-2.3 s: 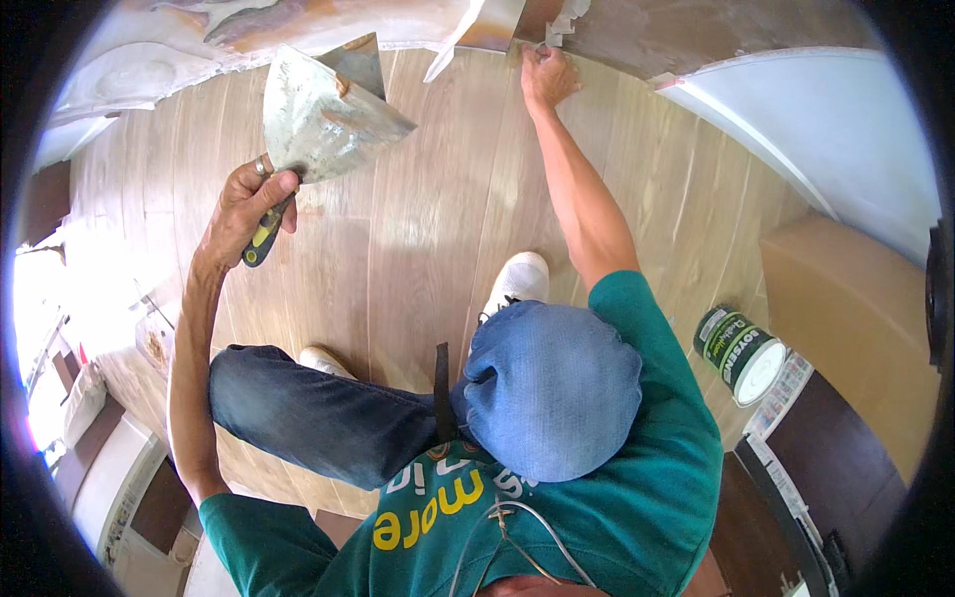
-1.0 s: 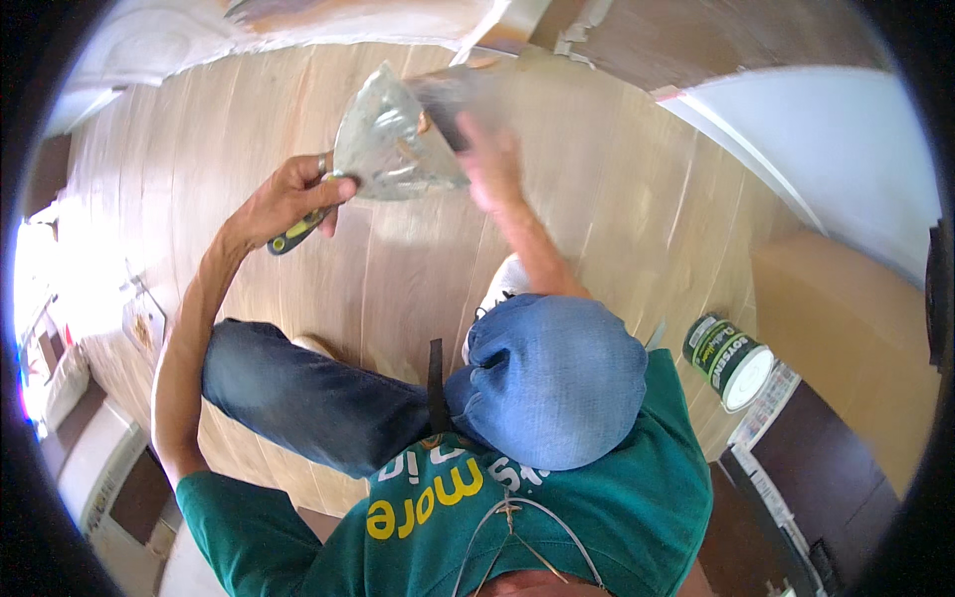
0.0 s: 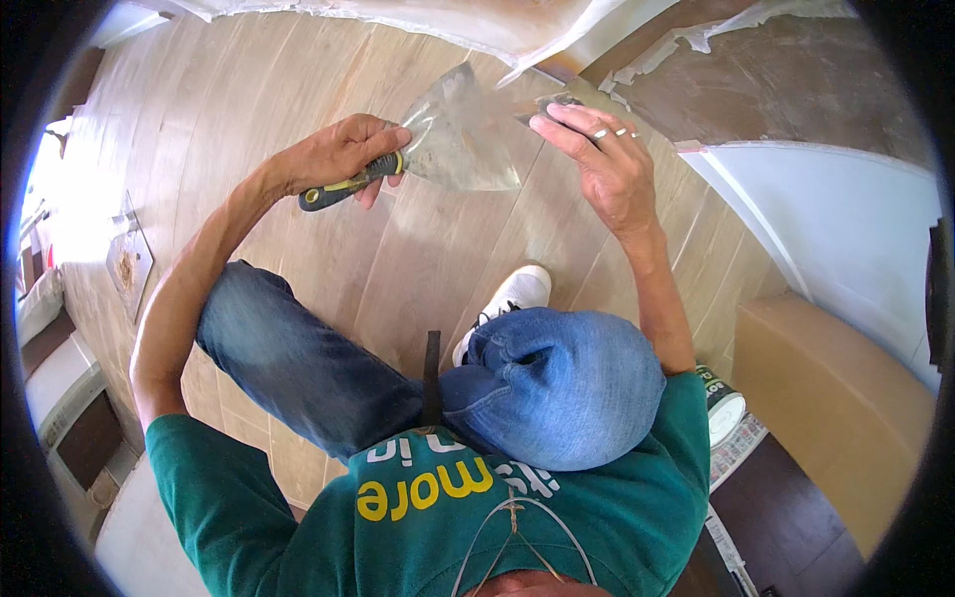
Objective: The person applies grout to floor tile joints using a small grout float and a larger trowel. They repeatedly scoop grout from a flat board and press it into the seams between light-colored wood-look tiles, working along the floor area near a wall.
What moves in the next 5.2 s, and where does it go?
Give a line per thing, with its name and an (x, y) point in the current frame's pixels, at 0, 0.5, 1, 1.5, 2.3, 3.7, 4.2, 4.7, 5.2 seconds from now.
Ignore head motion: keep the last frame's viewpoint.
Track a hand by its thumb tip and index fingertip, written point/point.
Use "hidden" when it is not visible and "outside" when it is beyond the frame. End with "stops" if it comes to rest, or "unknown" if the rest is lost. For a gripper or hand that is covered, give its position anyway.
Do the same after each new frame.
wide putty knife with black and yellow handle: (428, 146) (413, 142) (412, 147) (412, 142) (411, 142) (422, 158) (426, 158) (407, 155) (405, 154)
small scraper with black grip: (552, 110) (581, 140) (593, 86) (583, 88) (583, 89) (540, 139) (521, 144) (580, 94) (578, 98)
left hand: (411, 132)/(389, 178) (402, 130)/(378, 172) (399, 134)/(371, 174) (397, 130)/(369, 169) (399, 129)/(369, 170) (407, 140)/(376, 186) (415, 141)/(391, 179) (398, 140)/(372, 175) (396, 139)/(368, 172)
right hand: (579, 141)/(545, 123) (600, 154)/(571, 140) (598, 99)/(588, 82) (594, 102)/(582, 88) (596, 104)/(582, 90) (558, 168)/(531, 149) (538, 161)/(497, 156) (594, 112)/(576, 99) (590, 119)/(570, 104)

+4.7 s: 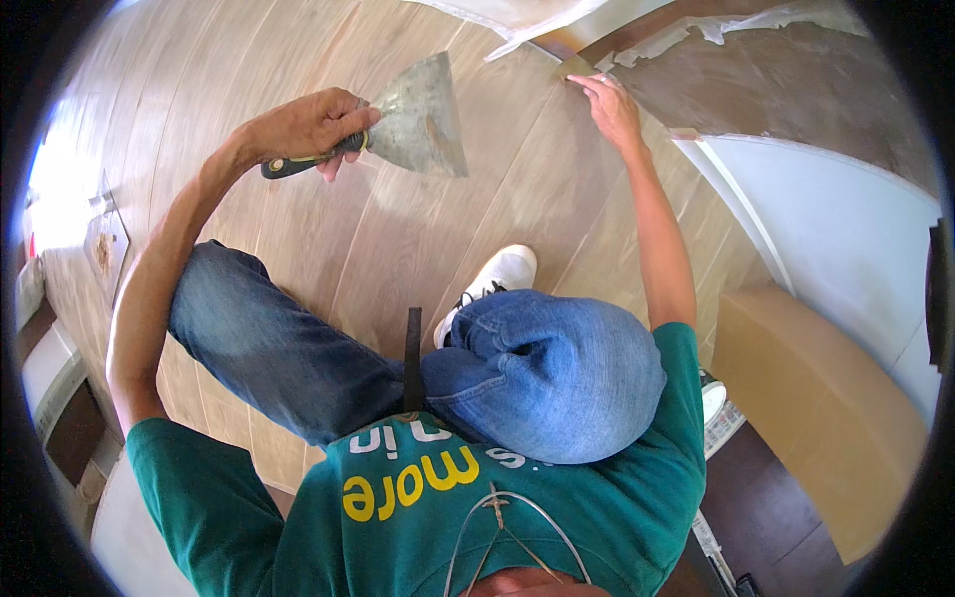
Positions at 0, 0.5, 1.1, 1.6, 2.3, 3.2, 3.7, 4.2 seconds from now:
small scraper with black grip: (576, 72) (573, 76) (574, 83) (561, 117) (561, 131) (510, 125) (572, 102) (564, 110)
right hand: (589, 91)/(571, 76) (584, 97)/(564, 80) (581, 96)/(564, 84) (572, 122)/(554, 108) (546, 138)/(539, 117) (543, 126)/(488, 114) (581, 113)/(561, 100) (578, 126)/(553, 112)

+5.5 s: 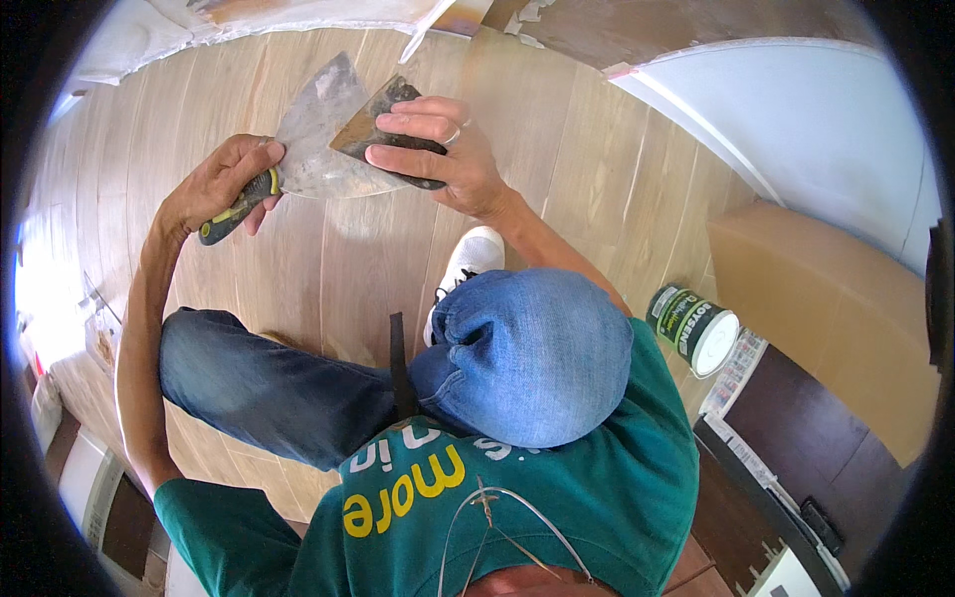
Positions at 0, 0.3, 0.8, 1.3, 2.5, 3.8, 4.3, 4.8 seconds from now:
wide putty knife with black and yellow handle: (310, 157) (323, 163) (322, 176) (319, 161) (304, 166) (306, 165) stops
small scraper with black grip: (388, 131) (451, 134) (449, 141) (426, 120) (481, 124) (477, 98) (412, 137) (427, 118)
left hand: (284, 142)/(273, 191) (297, 151)/(282, 195) (300, 163)/(285, 210) (304, 150)/(288, 190) (288, 153)/(273, 187) (287, 154)/(273, 190) (290, 150)/(277, 197) (294, 152)/(277, 196)
right hand: (402, 161)/(373, 157) (467, 145)/(440, 134) (442, 121)/(424, 118) (446, 129)/(407, 131) (500, 125)/(477, 116) (482, 109)/(471, 96) (423, 151)/(393, 139) (452, 125)/(401, 123)

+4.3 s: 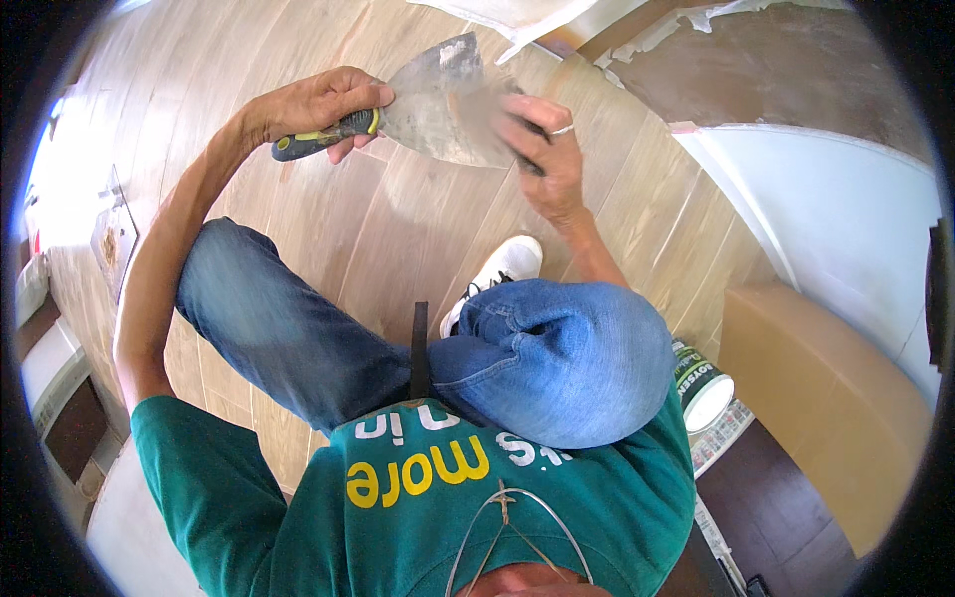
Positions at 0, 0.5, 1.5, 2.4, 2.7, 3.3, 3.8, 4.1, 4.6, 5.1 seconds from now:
wide putty knife with black and yellow handle: (412, 113) (408, 117) (393, 115) (404, 111) (411, 122) (407, 125) (393, 120) stops
small scraper with black grip: (512, 125) (530, 113) (548, 135) (544, 159) (496, 139) (514, 153) (551, 144) (540, 165) (543, 155) (553, 121)
right hand: (516, 142)/(497, 121) (548, 128)/(507, 109) (561, 150)/(539, 132) (533, 167)/(520, 145) (487, 168)/(478, 140) (531, 159)/(493, 144) (562, 158)/(546, 136) (555, 170)/(534, 152) (552, 167)/(534, 147) (566, 137)/(548, 116)

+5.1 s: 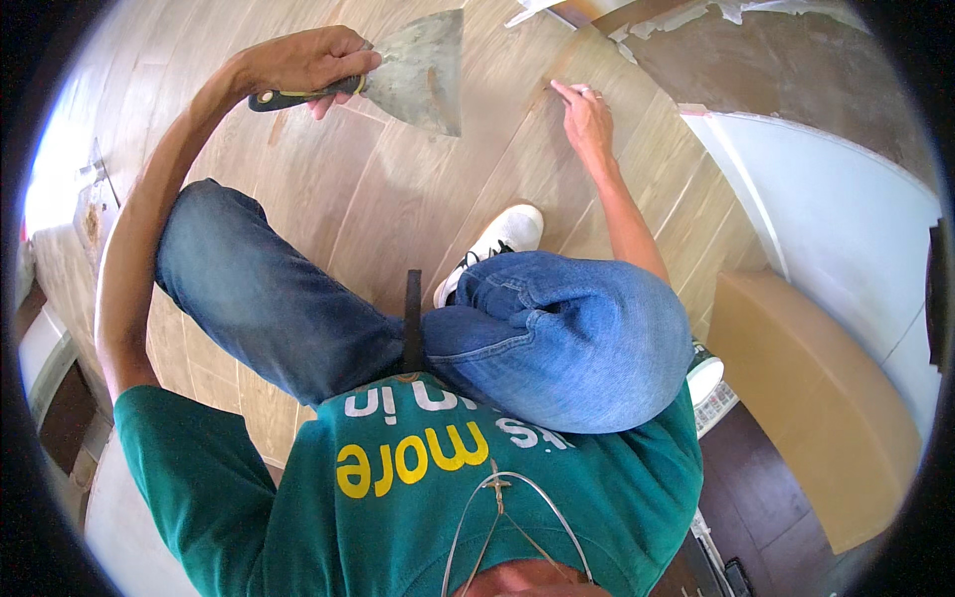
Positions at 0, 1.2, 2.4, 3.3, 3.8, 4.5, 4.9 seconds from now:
wide putty knife with black and yellow handle: (391, 76) (302, 64) (177, 264) (185, 265) (180, 267) (170, 269) (134, 276)
small scraper with black grip: (558, 91) (552, 1) (178, 107) (188, 118) (218, 103) (292, 80) (324, 58)
brown mixing board with grout: (95, 215) (95, 215) (114, 193) (113, 185) (126, 174) (173, 149) (172, 129)
clear plastic cup of water: (90, 175) hidden hidden (98, 151) (107, 131) (150, 92) (158, 47)
left hand: (381, 57)/(345, 89) (310, 79)/(314, 84) (184, 250)/(191, 251) (190, 249)/(198, 249) (187, 249)/(197, 249) (177, 252)/(188, 252) (147, 259)/(158, 258)
right hand: (570, 108)/(553, 86) outside (166, 122)/(178, 123) (171, 122)/(177, 120) (208, 99)/(216, 102) (278, 72)/(288, 74) (301, 53)/(310, 58)

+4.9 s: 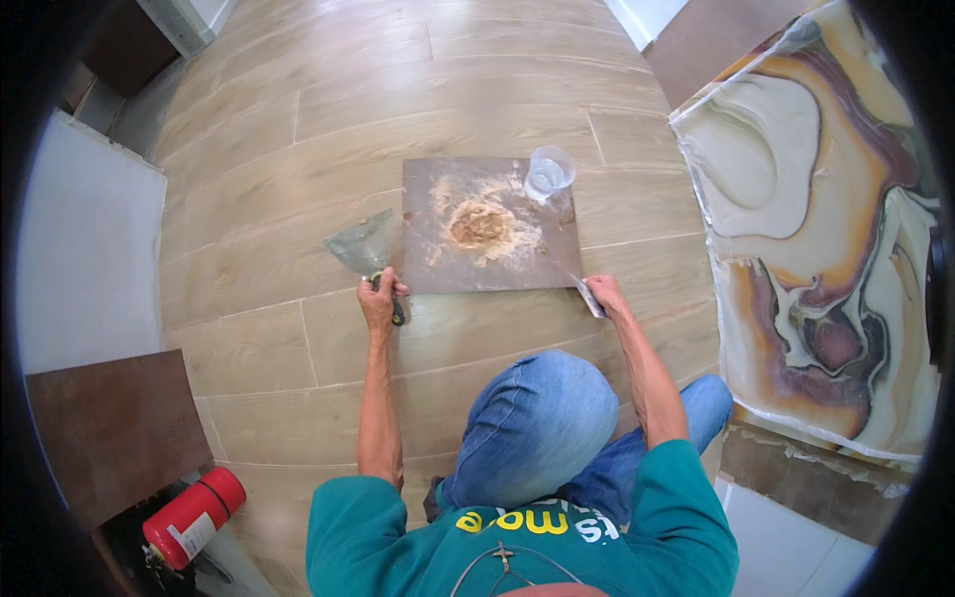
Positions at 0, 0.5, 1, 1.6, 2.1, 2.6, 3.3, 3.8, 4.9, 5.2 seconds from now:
wide putty knife with black and yellow handle: (367, 258) (419, 262) (424, 273) (432, 276) (436, 272) (460, 277) (491, 287) (532, 269) (671, 407) (666, 382)
small scraper with black grip: (588, 297) (619, 298) (527, 245) (508, 246) (508, 246) (532, 237) (564, 250) (643, 279) (708, 448) (716, 445)
brown mixing board with grout: (489, 225) (496, 249) stops
clear plastic cup of water: (548, 173) (558, 191) stops
left hand: (389, 267)/(395, 278) (434, 277)/(437, 288) (440, 289)/(441, 297) (445, 289)/(445, 299) (443, 283)/(451, 296) (447, 280)/(456, 300) (474, 287)/(466, 317) (510, 265)/(499, 299) (674, 396)/(644, 396) (665, 370)/(641, 375)
right hand: (581, 278)/(581, 286) (609, 276)/(606, 288) (531, 254)/(526, 244) (508, 252)/(504, 246) (513, 247)/(508, 243) (530, 234)/(525, 231) (565, 249)/(557, 236) (664, 297)/(641, 287) (710, 468)/(697, 445) (718, 456)/(714, 441)

